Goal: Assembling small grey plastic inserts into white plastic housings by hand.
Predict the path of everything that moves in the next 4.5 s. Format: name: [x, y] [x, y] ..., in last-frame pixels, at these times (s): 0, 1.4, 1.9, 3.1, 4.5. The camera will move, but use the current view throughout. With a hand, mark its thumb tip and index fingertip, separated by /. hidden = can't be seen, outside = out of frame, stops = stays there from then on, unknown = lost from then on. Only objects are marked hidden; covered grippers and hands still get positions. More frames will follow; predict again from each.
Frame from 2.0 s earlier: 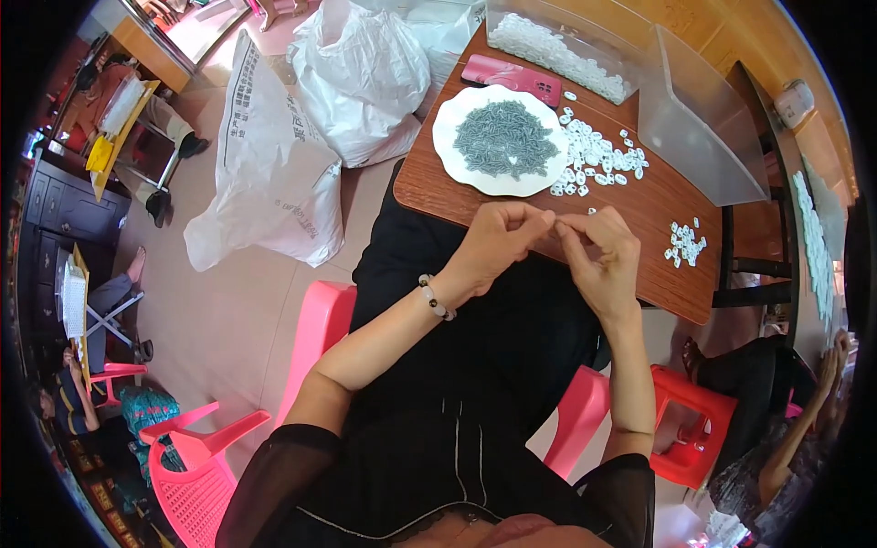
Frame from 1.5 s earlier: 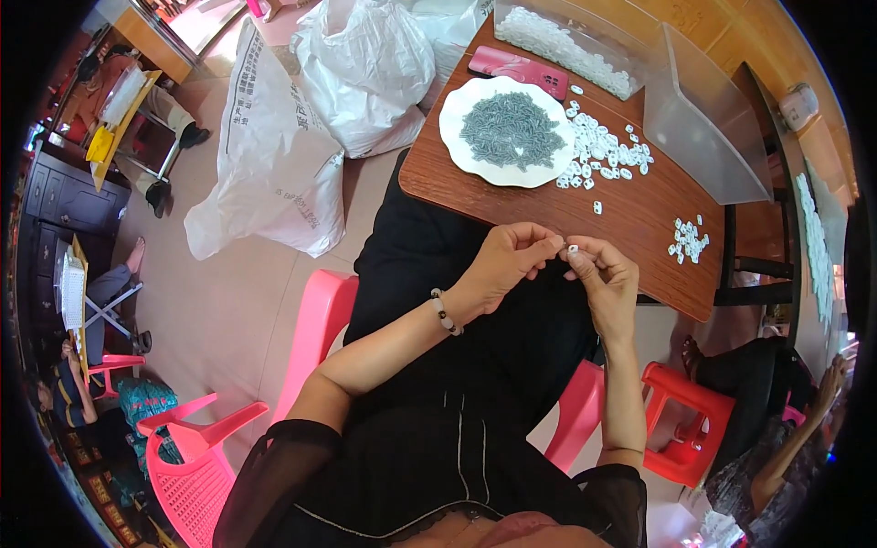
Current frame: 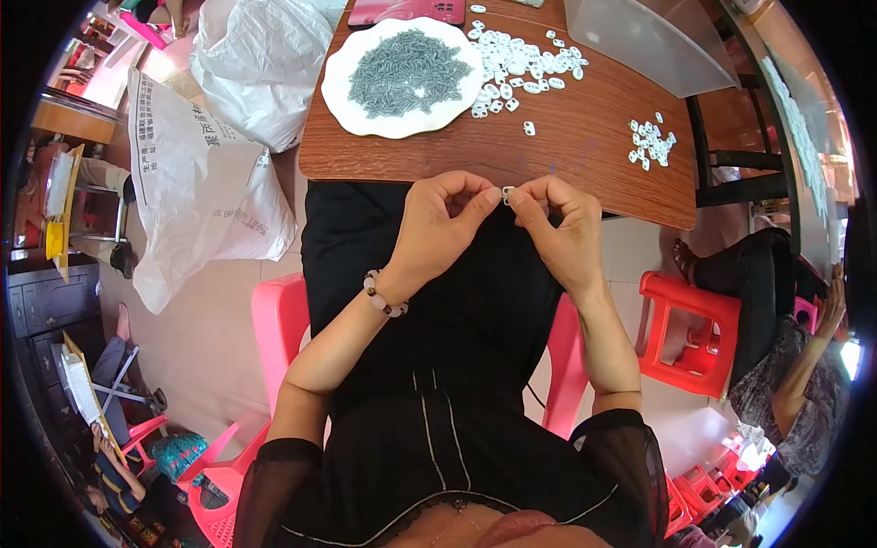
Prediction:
white plastic housing: [508, 195] [518, 193] [516, 194] [518, 189] [557, 172]
left hand: [496, 195]/[494, 199] [505, 194]/[505, 195] [506, 190]/[506, 195] [510, 187]/[511, 187] [516, 51]/[522, 38]
right hand: [516, 196]/[519, 202] [525, 190]/[523, 201] [523, 192]/[521, 203] [526, 189]/[523, 200] [566, 174]/[559, 183]

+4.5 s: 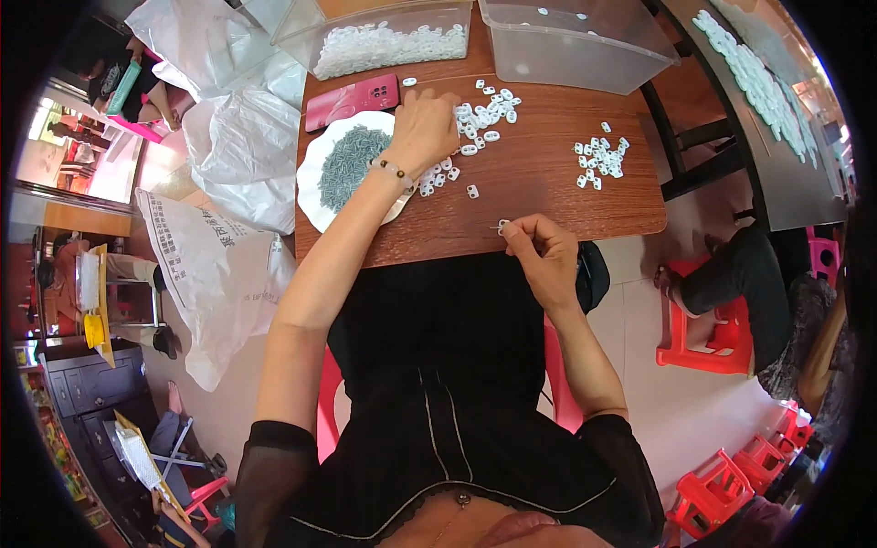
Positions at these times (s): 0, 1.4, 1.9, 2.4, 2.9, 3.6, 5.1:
white plastic housing: hidden hidden [473, 206] [471, 225] [483, 235] [479, 235] [485, 241]
left hand: [451, 117]/[454, 100] [468, 153]/[466, 145] [460, 204]/[474, 208] [467, 228]/[473, 217] [476, 236]/[488, 228] [470, 236]/[483, 227] [481, 244]/[486, 231]

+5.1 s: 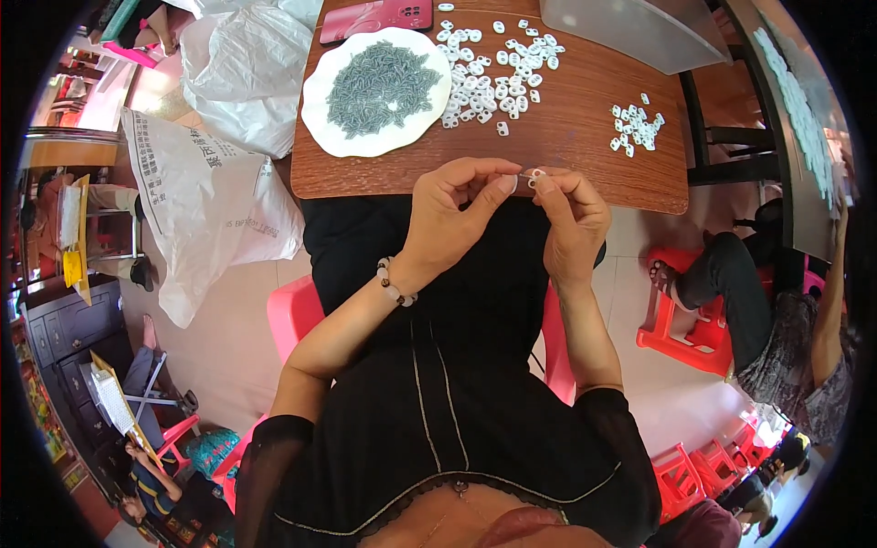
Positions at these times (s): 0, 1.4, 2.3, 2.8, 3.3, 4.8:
white plastic housing: [536, 177] [525, 182] [521, 183] [524, 182] [522, 183] [521, 201]
left hand: [509, 185]/[515, 172] [490, 178]/[501, 163] [496, 179]/[503, 164] [495, 183]/[505, 168] [497, 182]/[505, 168] [510, 194]/[510, 136]
right hand: [542, 184]/[538, 182] [531, 186]/[529, 186] [526, 186]/[526, 188] [529, 186]/[528, 188] [526, 186]/[527, 190] [523, 203]/[502, 175]

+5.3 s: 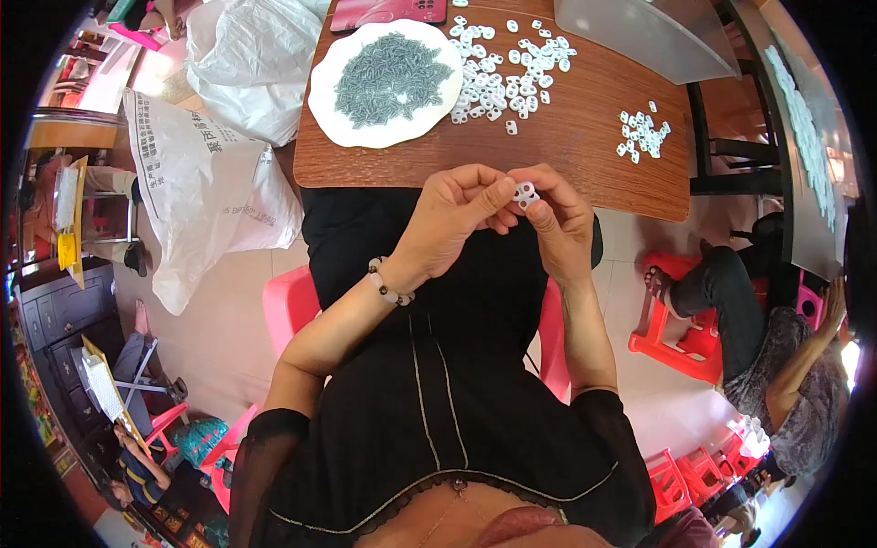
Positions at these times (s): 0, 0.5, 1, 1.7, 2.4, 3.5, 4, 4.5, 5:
white plastic housing: [529, 199] [527, 197] [527, 200] [513, 197] [510, 193] [538, 203] [542, 196] [549, 178] [546, 173]
white plastic housing: [525, 190] [522, 188] [523, 192] [509, 188] [508, 185] [538, 200] [542, 193] [549, 178] [546, 173]
left hand: [505, 183]/[515, 186] [507, 187]/[514, 192] [508, 190]/[515, 195] [494, 189]/[503, 194] [493, 187]/[499, 197] [524, 205]/[531, 206] [529, 198]/[533, 209] [537, 179]/[543, 183] [529, 175]/[540, 183]
right hand: [532, 205]/[516, 179] [527, 205]/[512, 172] [527, 206]/[505, 183] [514, 205]/[496, 183] [515, 204]/[489, 179] [551, 213]/[512, 192] [551, 205]/[516, 190] [573, 188]/[528, 156] [566, 175]/[525, 155]

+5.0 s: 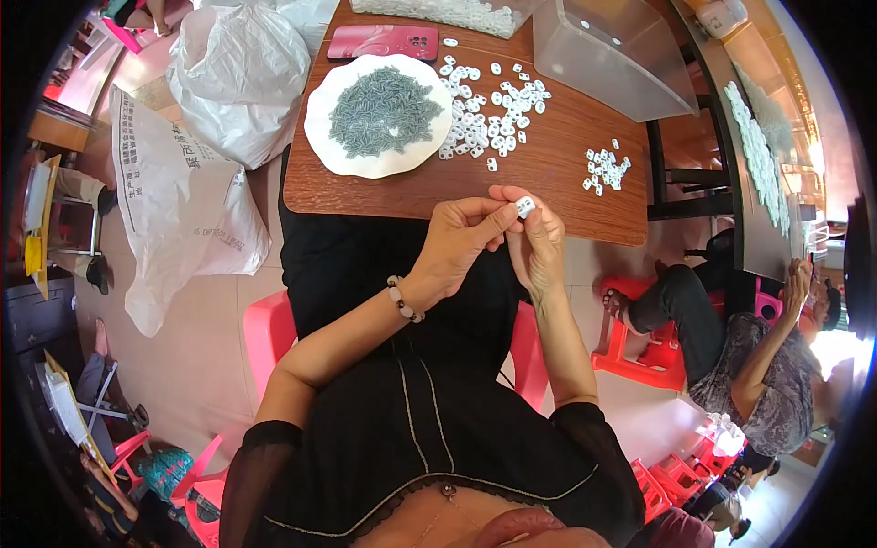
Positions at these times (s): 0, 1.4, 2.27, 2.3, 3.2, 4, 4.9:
right hand: [544, 208]/[505, 190] [507, 162]/[514, 155] [508, 161]/[515, 157] [508, 161]/[515, 158] [505, 150]/[508, 148] [413, 121]/[411, 111] [432, 134]/[426, 125]

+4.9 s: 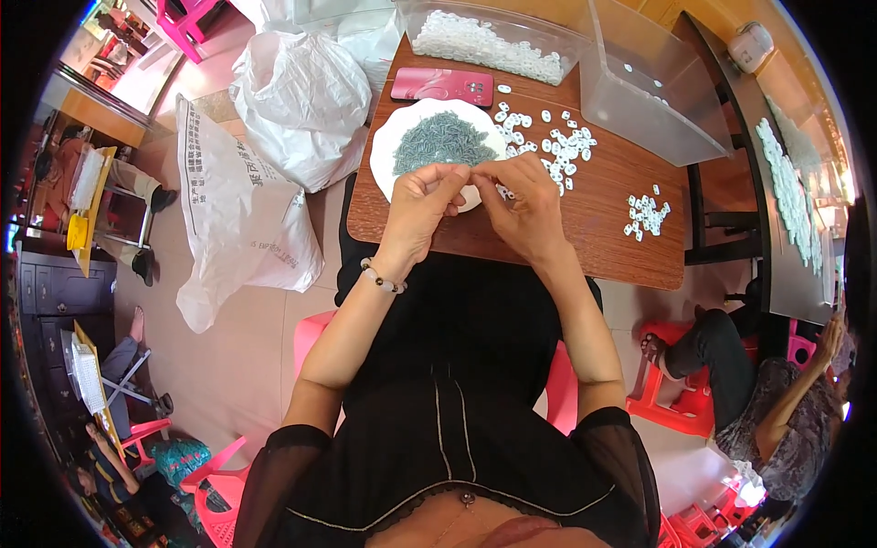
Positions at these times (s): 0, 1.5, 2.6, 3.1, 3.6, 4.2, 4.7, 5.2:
white plastic housing: hidden [537, 254] [533, 252] [534, 252] [532, 252] [557, 251] [568, 247] [547, 247]
left hand: [465, 170]/[472, 175] [527, 247]/[524, 251] [527, 247]/[525, 252] [522, 249]/[525, 249] [525, 247]/[527, 249] [533, 203]/[538, 195] [557, 193]/[558, 182] [519, 214]/[523, 215]
right hand: [487, 179]/[483, 171] [543, 256]/[541, 258] [538, 254]/[535, 259] [541, 252]/[535, 258] [536, 254]/[532, 259] [561, 253]/[556, 258] [571, 250]/[567, 253] [552, 252]/[547, 255]

